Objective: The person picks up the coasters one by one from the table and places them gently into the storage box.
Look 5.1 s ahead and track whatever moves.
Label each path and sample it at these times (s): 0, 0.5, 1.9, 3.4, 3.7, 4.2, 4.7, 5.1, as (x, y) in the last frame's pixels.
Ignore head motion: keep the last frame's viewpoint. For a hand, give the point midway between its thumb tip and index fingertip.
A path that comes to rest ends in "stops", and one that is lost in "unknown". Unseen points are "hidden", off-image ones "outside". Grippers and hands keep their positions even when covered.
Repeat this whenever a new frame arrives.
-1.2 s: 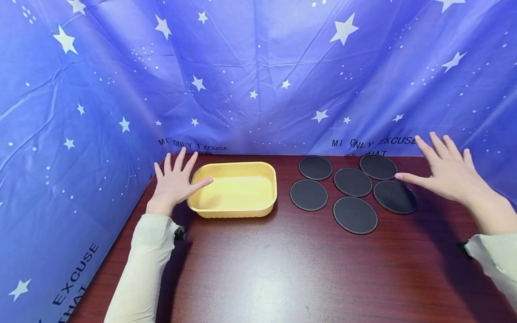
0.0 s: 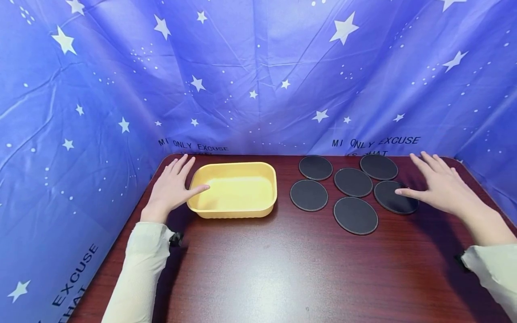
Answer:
left hand: (203, 172) (203, 177) (200, 190) stops
right hand: (410, 171) (407, 179) (395, 194) (374, 206) (374, 207) (376, 210) (368, 216) (365, 213)

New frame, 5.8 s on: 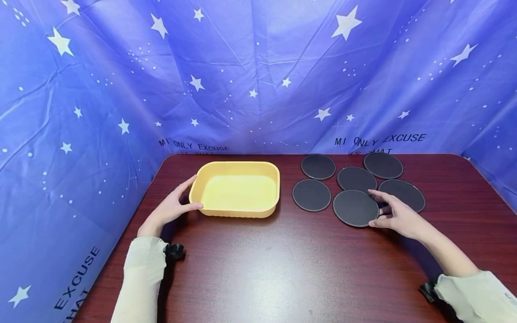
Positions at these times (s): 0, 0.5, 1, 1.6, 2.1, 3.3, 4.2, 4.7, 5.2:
round black coaster: (355, 208) (356, 208) (355, 209) (353, 210) (352, 209) (336, 200) (320, 191) (307, 187) (292, 184)
right hand: (375, 208) (378, 206) (379, 207) (382, 208) (378, 206) (363, 198) (344, 186) (331, 182) (315, 179)

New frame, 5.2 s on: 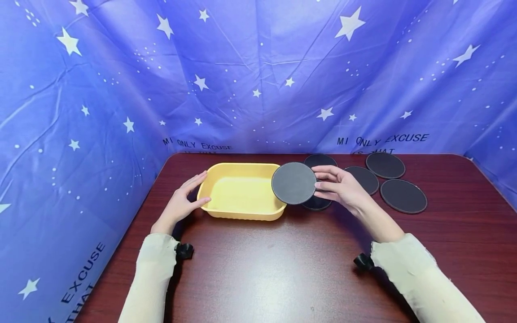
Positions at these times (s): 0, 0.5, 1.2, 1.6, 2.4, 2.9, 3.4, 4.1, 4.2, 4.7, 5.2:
round black coaster: (294, 183) (280, 183) (256, 185) (241, 185) (233, 197) (227, 198) stops
right hand: (318, 178) (303, 177) (277, 179) (260, 180) (249, 190) (247, 193) (248, 192) (251, 187) (253, 187) (265, 185) (285, 183)

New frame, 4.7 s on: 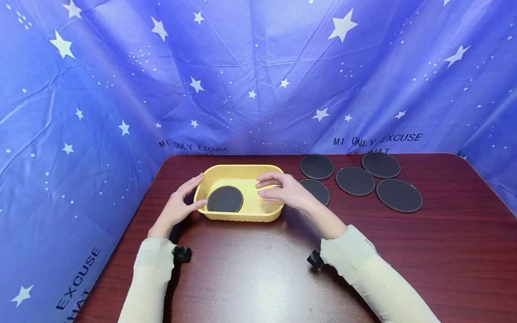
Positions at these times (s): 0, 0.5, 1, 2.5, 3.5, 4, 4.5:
right hand: (262, 187) (281, 184) (306, 179) (395, 178) unknown

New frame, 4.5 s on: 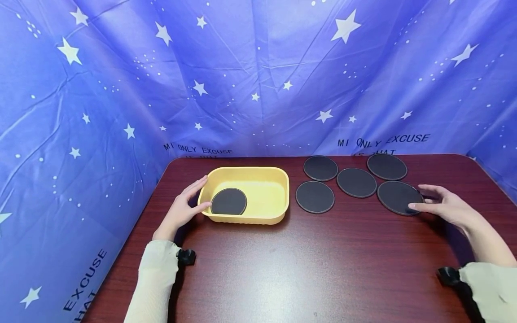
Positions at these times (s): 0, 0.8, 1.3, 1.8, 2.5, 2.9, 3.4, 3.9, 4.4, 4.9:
round black coaster: hidden (399, 198) (399, 200) (399, 202) (387, 201) (375, 195) (361, 191) (347, 187) (330, 186) (313, 184)

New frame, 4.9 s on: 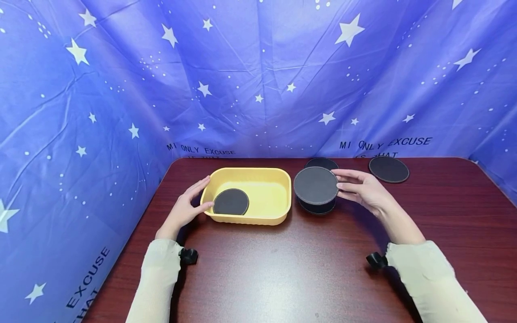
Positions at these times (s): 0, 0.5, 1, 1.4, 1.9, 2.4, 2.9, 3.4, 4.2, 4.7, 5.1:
round black coaster: (316, 185) (300, 185) (289, 185) (279, 185) (267, 187) (260, 189) (248, 194) (242, 200) (230, 202) stops
right hand: (340, 179) (322, 178) (312, 179) (301, 178) (288, 180) (279, 181) (265, 185) (256, 192) (248, 200) (250, 194) (260, 188)

